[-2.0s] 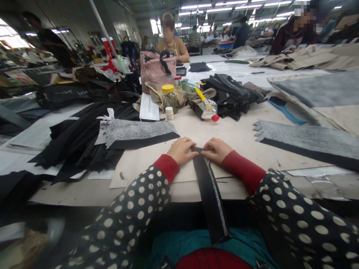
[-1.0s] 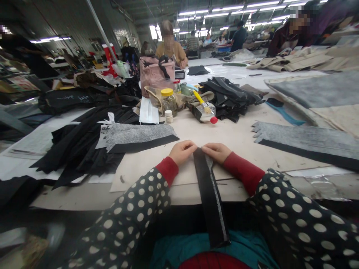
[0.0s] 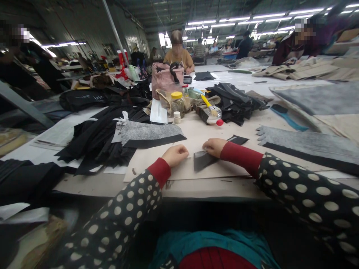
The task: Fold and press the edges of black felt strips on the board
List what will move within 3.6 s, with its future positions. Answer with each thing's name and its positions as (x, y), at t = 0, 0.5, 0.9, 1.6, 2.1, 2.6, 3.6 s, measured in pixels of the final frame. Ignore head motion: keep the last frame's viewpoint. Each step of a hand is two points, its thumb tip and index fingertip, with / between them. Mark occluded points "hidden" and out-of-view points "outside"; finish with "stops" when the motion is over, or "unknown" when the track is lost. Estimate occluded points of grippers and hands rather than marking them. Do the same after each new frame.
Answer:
black felt strip with grey edge: (216, 154) (221, 156) (224, 157) (229, 156) (223, 159) (221, 157) hidden
left hand: (189, 154)/(188, 155) (194, 152)/(196, 154) (193, 154)/(197, 153) (196, 157)/(195, 158) (198, 154)/(196, 155) (200, 146)/(198, 152) (198, 141)/(201, 143)
right hand: (208, 149)/(204, 149) (205, 154)/(203, 152) (207, 154)/(200, 152) (204, 158)/(204, 159) (208, 157)/(210, 153) (210, 150)/(211, 153) (253, 67)/(253, 67)

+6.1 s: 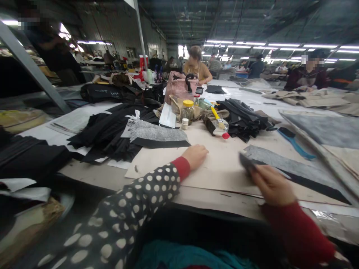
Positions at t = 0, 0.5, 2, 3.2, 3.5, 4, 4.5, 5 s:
black felt strip with grey edge: hidden (155, 140) hidden (230, 173) (225, 173) (223, 173) (219, 172) (219, 173)
left hand: (205, 157)/(207, 155) (178, 145)/(178, 147) unknown

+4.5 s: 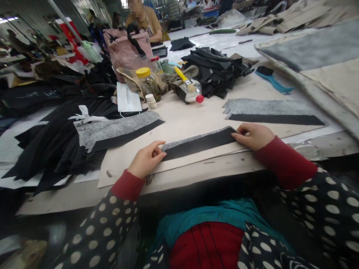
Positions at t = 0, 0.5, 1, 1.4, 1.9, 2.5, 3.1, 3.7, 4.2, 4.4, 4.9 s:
black felt strip with grey edge: (197, 143) (197, 144) (197, 144) (199, 144) (199, 142) (193, 145) (194, 145) (192, 146) (192, 144) (193, 143) (193, 137)
left hand: (165, 154)/(166, 144) (165, 153)/(165, 144) (165, 154)/(165, 145) (164, 154)/(170, 153) (209, 145)/(217, 146) (234, 139)/(240, 138) (236, 140)/(239, 139) (235, 140)/(235, 140) (235, 140)/(235, 141) (232, 142)/(236, 141) (233, 146)/(240, 142)
right hand: (233, 135)/(240, 137) (234, 136)/(239, 138) (234, 136)/(238, 134) (238, 137)/(231, 136) (239, 138)/(230, 137) (243, 129)/(240, 132) (240, 133)/(238, 133) (244, 137)/(239, 137) (244, 141)/(236, 139) (247, 142)/(236, 140) (250, 149)/(236, 145)

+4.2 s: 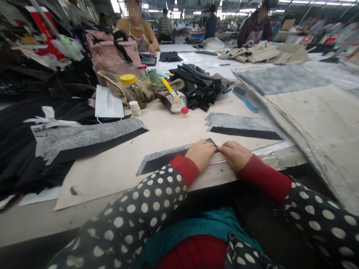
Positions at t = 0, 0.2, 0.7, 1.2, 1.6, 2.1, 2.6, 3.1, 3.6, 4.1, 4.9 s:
black felt strip with grey edge: (176, 155) (177, 154) (177, 148) (175, 147) (174, 148) (176, 147) (177, 148) (177, 148) (179, 149) (176, 150) (184, 149)
left hand: (216, 152)/(215, 153) (213, 154)/(216, 153) (214, 158)/(219, 154) (212, 158)/(218, 153) (212, 158)/(217, 153) (212, 157)/(217, 153) (212, 157)/(216, 154) (205, 154)/(208, 153) (201, 149)/(201, 140) (175, 161)/(175, 145) (192, 140)/(193, 133)
right hand: (224, 153)/(217, 151) (226, 154)/(217, 152) (228, 161)/(217, 156) (223, 156)/(213, 149) (221, 154)/(211, 150) (219, 152)/(210, 147) (215, 149)/(207, 144) (217, 154)/(211, 147) (225, 157)/(218, 149) (211, 162)/(207, 153) (231, 154)/(223, 146)

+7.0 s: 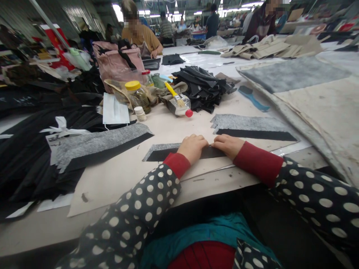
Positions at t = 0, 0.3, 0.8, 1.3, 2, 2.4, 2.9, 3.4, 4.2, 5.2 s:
black felt strip with grey edge: (184, 152) (184, 152) (186, 152) (193, 152) (186, 154) (187, 155) (182, 156) (183, 157) (184, 158) (179, 158)
left hand: (203, 146)/(208, 147) (205, 148)/(208, 149) (203, 148)/(207, 148) (191, 147)/(197, 146) (180, 149)/(186, 146) (179, 150)/(186, 150) (171, 150)/(176, 148) (168, 152)/(175, 151) (156, 155)/(163, 152) (159, 161)/(161, 157)
right hand: (218, 147)/(211, 148) (218, 146)/(212, 146) (213, 149)/(216, 149) (210, 147)/(202, 144) (197, 150)/(198, 149) (195, 152)/(189, 151) (186, 153)/(187, 150) (177, 156)/(180, 154) (169, 156)/(171, 156) (184, 156)/(181, 154)

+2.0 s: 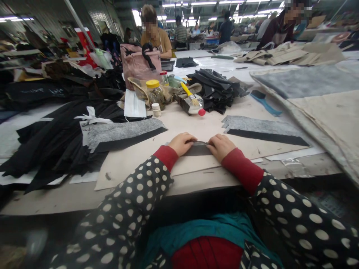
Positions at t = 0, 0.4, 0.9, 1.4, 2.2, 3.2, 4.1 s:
black felt strip with grey edge: (198, 149) (199, 150) (194, 150) (195, 151) (196, 152) (192, 152) (210, 180)
left hand: (193, 143)/(199, 142) (192, 145)/(198, 146) (184, 144)/(189, 143) (182, 145)/(188, 145) (171, 147)/(177, 145) (174, 152)/(175, 149) (187, 146)/(189, 130)
right hand: (209, 146)/(209, 145) (207, 147)/(201, 146) (199, 147)/(199, 145) (190, 149)/(192, 149) (182, 149)/(184, 150) (196, 150)/(193, 149) (190, 146)/(187, 134)

